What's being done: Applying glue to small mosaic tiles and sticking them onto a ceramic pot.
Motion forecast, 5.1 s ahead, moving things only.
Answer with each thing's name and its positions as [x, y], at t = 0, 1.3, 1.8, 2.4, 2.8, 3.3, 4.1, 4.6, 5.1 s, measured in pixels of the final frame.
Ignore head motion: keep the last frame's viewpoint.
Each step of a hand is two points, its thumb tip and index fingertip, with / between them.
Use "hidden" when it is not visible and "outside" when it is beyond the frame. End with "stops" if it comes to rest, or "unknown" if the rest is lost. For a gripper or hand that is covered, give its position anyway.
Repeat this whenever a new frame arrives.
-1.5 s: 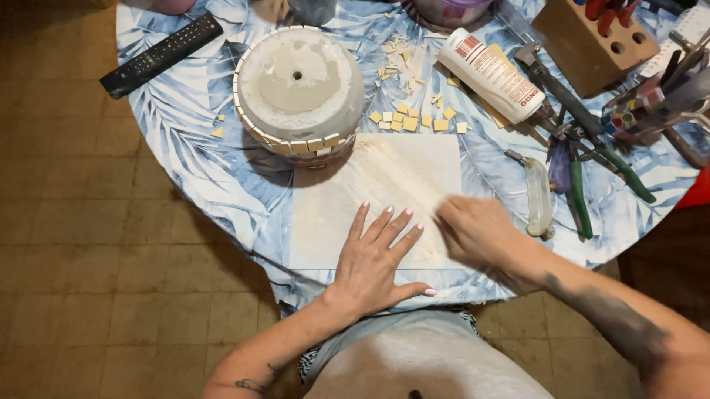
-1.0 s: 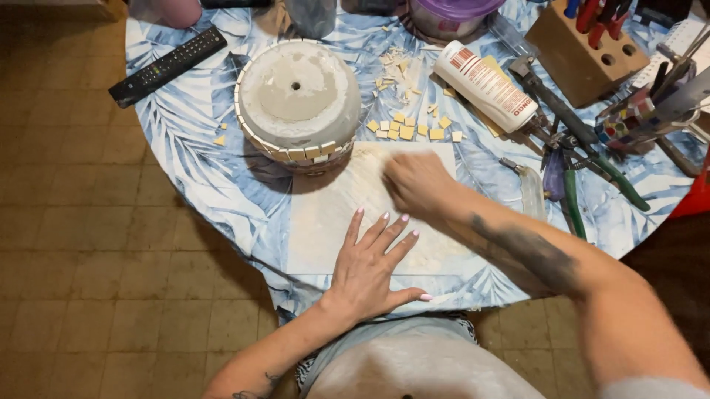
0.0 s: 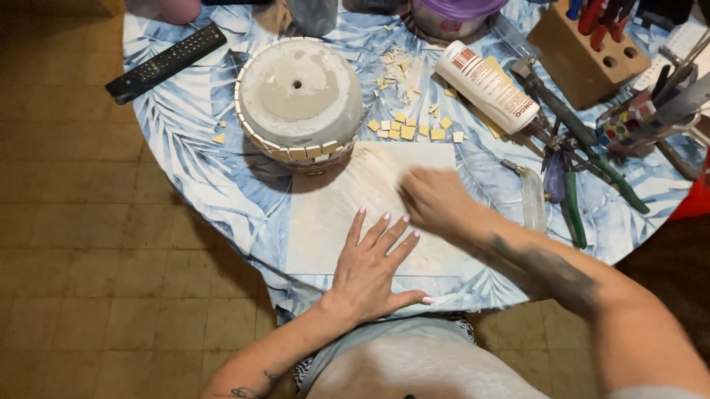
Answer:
small yellow mosaic tile: hidden [438, 224] [433, 226] hidden hidden hidden [457, 239] [448, 226] [450, 228]
left hand: [435, 303]/[419, 237] [433, 235]/[439, 209] [436, 237]/[429, 213] [430, 288]/[416, 237] [432, 292]/[417, 235] [430, 294]/[416, 236] [436, 278]/[423, 227] [449, 236]/[456, 207] [450, 235]/[454, 219]
right hand: [402, 195]/[411, 195] [442, 214]/[446, 232] [436, 219]/[444, 246] [379, 167]/[387, 172] [440, 230]/[449, 233] [428, 221]/[436, 220] [462, 242]/[469, 246] [453, 219]/[457, 247] [438, 236]/[444, 249]

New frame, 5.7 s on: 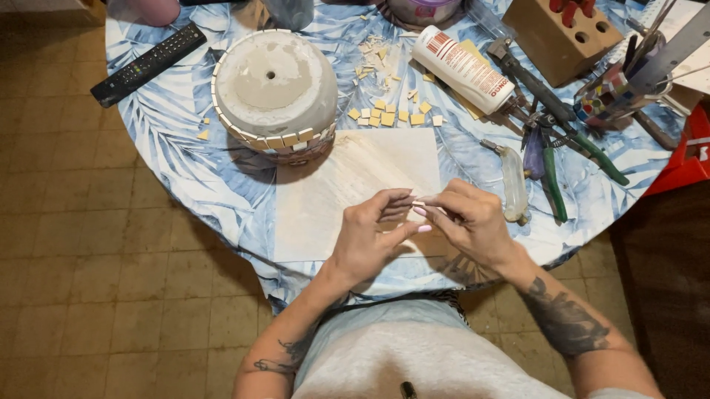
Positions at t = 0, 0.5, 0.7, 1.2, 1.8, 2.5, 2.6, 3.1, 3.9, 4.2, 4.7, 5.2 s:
small yellow mosaic tile: [417, 204] [417, 207] [414, 206] [409, 216] [412, 207] [409, 214] [406, 211] [412, 187] stops
white glue bottle: [464, 70] [464, 70] [464, 70] [464, 70] [464, 70] [456, 67] [450, 69] [549, 68] [554, 112] [552, 112] [559, 114] [552, 111]
left hand: [420, 226]/[410, 193] [414, 216]/[414, 195] [411, 216]/[412, 198] [417, 226]/[411, 213] [413, 217]/[412, 217] [411, 224]/[410, 208] [413, 224]/[410, 207] [417, 199]/[411, 178] [413, 200]/[410, 178] [410, 202]/[407, 180] [415, 204]/[410, 182] [413, 198]/[410, 182]
right hand: [423, 207]/[421, 205] [421, 207]/[422, 219] [420, 207]/[421, 220] [426, 217]/[422, 213] [420, 207]/[425, 214] [463, 102]/[487, 86] [464, 99]/[484, 83] [497, 147]/[510, 79] [483, 171]/[525, 114] [482, 167]/[550, 114] [484, 171]/[515, 158] [478, 173]/[513, 130]

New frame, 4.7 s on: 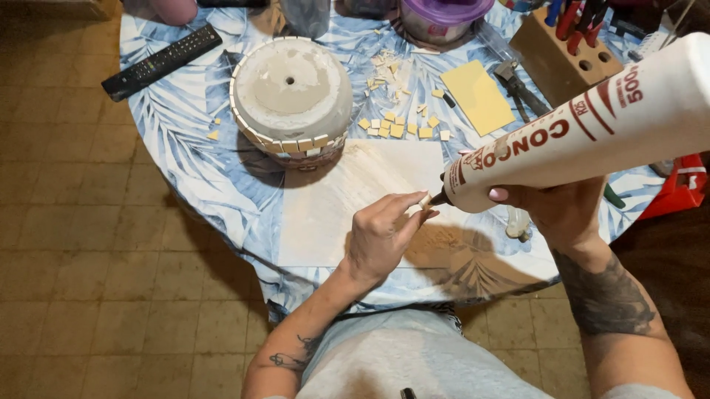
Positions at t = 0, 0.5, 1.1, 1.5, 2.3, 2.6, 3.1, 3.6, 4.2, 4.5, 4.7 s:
small yellow mosaic tile: [426, 201] [424, 199] [424, 201] [422, 202] [418, 202] [397, 185] [365, 173] [341, 156] [336, 138] stops
white glue bottle: [571, 135] [565, 132] [564, 131] [565, 129] [474, 100] [481, 102] stops
left hand: [428, 214]/[425, 192] [428, 208]/[425, 192] [431, 210]/[426, 193] [424, 210]/[420, 195] [420, 206]/[423, 197] [391, 188]/[412, 182] [360, 179]/[383, 174] [334, 163]/[355, 162] [342, 180]/[344, 171] [338, 168]/[343, 167] [338, 164]/[345, 167]
right hand: [495, 186]/[529, 174] [491, 187]/[527, 147] [497, 188]/[520, 153] [490, 189]/[516, 150] [471, 130]/[485, 110] [408, 197]/[410, 188] [371, 176]/[371, 171] [351, 155]/[347, 152] [341, 135]/[343, 130] stops

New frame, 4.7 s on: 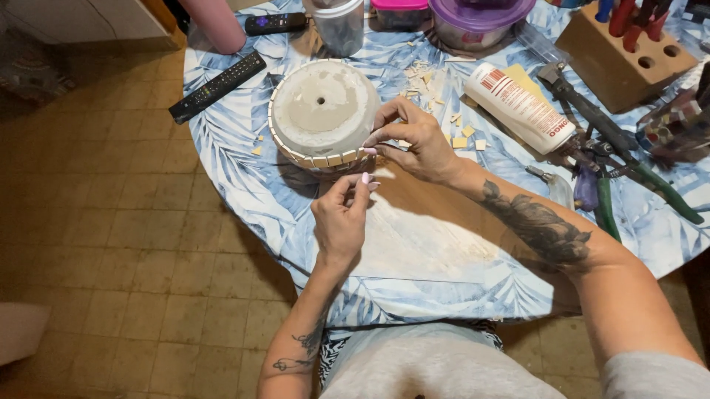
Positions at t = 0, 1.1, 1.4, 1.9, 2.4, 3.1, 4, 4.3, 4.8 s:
left hand: [366, 178]/[373, 180] [367, 178]/[378, 186] [366, 180]/[376, 189] [372, 182]/[374, 188] [368, 156]/[343, 148] [362, 160]/[334, 145] [364, 158]/[338, 133] stops

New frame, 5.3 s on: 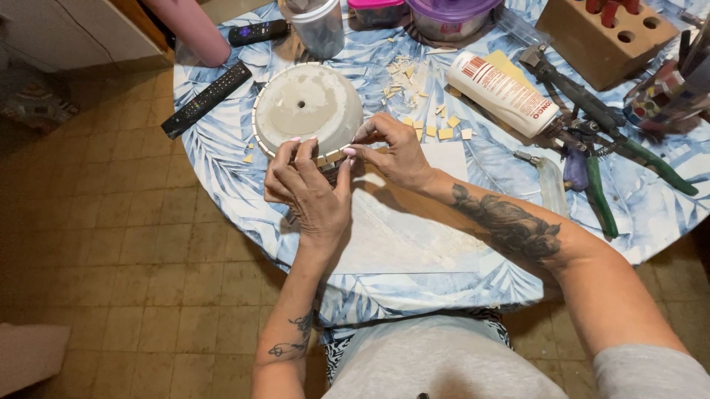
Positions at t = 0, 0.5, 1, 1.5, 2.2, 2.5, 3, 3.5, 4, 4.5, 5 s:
mosaic ceramic pot: [307, 122] [307, 122] [307, 122] [307, 122] [307, 122] [307, 122] [304, 121] [300, 123] [339, 156] [401, 196] [468, 166]
left hand: [347, 162]/[316, 142] [347, 162]/[316, 143] [347, 163]/[318, 144] [349, 165]/[320, 144] [326, 201]/[383, 165] [318, 250]/[314, 197] [230, 135]/[253, 99] [225, 134]/[244, 101] [242, 145]/[279, 109] [306, 154]/[362, 141] [471, 71]/[439, 110]
right hand: [345, 148]/[356, 138] [346, 149]/[356, 139] [346, 149]/[356, 139] [348, 148]/[357, 139] [398, 237]/[387, 176] [400, 133]/[383, 96] [349, 71]/[319, 62] [338, 68]/[303, 61] [388, 84]/[335, 83] [483, 129]/[419, 127] [524, 123]/[461, 120]

